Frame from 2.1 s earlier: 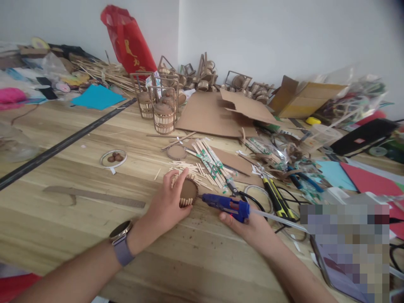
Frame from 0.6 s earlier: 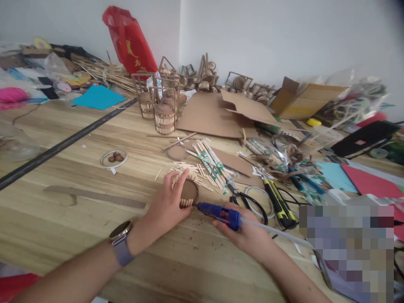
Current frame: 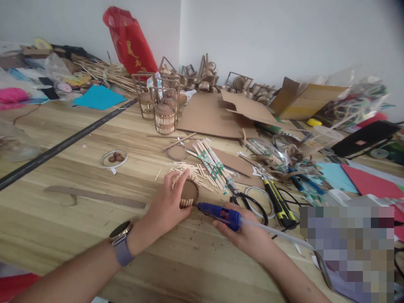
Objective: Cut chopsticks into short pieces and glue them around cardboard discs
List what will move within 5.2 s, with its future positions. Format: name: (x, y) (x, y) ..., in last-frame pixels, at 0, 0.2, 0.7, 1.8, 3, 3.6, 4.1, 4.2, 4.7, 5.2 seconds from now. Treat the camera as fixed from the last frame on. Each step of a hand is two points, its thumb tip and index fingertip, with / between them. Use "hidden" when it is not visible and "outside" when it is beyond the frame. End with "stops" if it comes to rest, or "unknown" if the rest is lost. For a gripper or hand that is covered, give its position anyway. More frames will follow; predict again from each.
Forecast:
blue hot glue gun: (222, 215) (222, 214) (222, 215) (221, 197) (223, 187) (223, 187) (223, 187) (223, 187) (223, 187) (220, 193)
right hand: (214, 219)/(218, 223) (215, 219)/(219, 223) (214, 218)/(218, 222) (221, 183)/(219, 186) (200, 201)/(197, 204) (198, 201)/(195, 203) (194, 197)/(196, 204) (195, 196)/(197, 204) (194, 200)/(195, 203) (221, 199)/(225, 202)

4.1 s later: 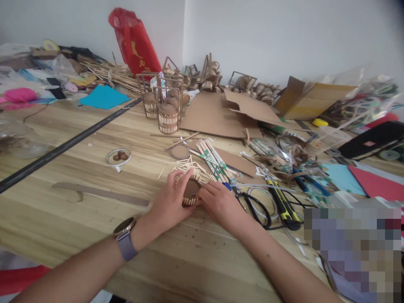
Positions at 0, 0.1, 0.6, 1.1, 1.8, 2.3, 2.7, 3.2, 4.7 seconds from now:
blue hot glue gun: (227, 187) (227, 187) (227, 187) (222, 193) (236, 197) (229, 206) (225, 210) (223, 211) (229, 215)
right hand: (196, 196)/(199, 203) (197, 195)/(199, 203) (197, 198)/(197, 201) (223, 199)/(227, 202) (225, 209)/(226, 206) (219, 214)/(217, 210) (217, 217)/(219, 217) (215, 217)/(218, 219) (231, 197)/(246, 213)

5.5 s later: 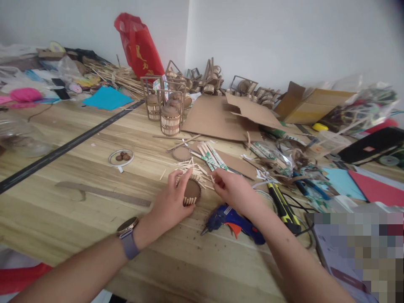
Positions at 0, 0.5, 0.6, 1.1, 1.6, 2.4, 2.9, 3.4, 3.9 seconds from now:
blue hot glue gun: (230, 218) (230, 218) (230, 218) (230, 218) (230, 218) (228, 217) (231, 211) (235, 203) (229, 208)
short chopstick piece: (212, 179) (200, 200) (199, 200) (196, 199) hidden hidden hidden hidden hidden
right hand: (216, 183)/(210, 183) (205, 199)/(199, 203) (203, 200)/(198, 204) (200, 200)/(199, 205) (201, 200)/(200, 205) (231, 212)/(237, 218) (237, 218)/(242, 223) (227, 211)/(223, 209) (220, 214)/(214, 208)

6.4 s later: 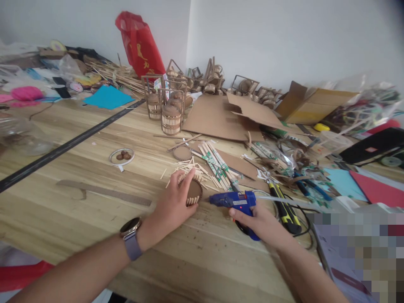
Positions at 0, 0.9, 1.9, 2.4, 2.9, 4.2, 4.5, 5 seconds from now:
blue hot glue gun: (237, 201) (226, 224) (226, 224) (226, 224) (226, 224) (226, 224) (231, 221) (237, 212)
right hand: (226, 209)/(228, 216) (221, 187)/(219, 190) (206, 200)/(203, 202) (203, 199)/(203, 203) (204, 200)/(204, 204) (227, 199)/(233, 208) (243, 231)/(239, 223) (241, 224)/(239, 217)

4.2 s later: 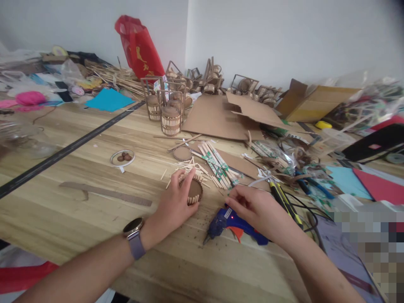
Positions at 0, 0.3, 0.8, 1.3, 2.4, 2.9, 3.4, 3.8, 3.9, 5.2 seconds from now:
blue hot glue gun: (231, 221) (232, 220) (236, 210) (235, 204) (226, 207) (226, 207) (226, 208) (225, 208) (226, 208) (230, 229)
right hand: (228, 199)/(234, 208) (244, 231)/(240, 223) (242, 223)/(240, 217) (225, 212)/(222, 210) (220, 213)/(217, 212) (220, 214)/(216, 212) (220, 214)/(217, 211) (220, 214)/(216, 210) (220, 214)/(216, 210) (218, 182)/(218, 185)

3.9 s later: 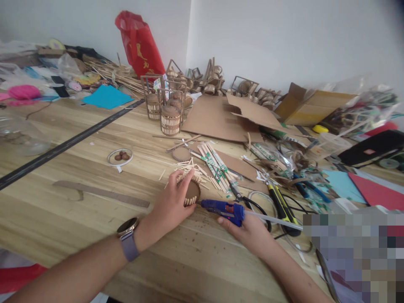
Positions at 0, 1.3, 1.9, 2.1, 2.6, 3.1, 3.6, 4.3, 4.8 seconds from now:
blue hot glue gun: (225, 210) (229, 233) stops
short chopstick piece: hidden hidden (213, 191) (215, 191) (210, 190) (206, 189) (200, 203) (198, 202) hidden
right hand: (218, 216)/(215, 212) (217, 183)/(216, 187) (219, 187)/(216, 189) (218, 186)/(215, 188) (218, 189)/(216, 192) (212, 194)/(205, 192) (204, 202)/(200, 204) stops

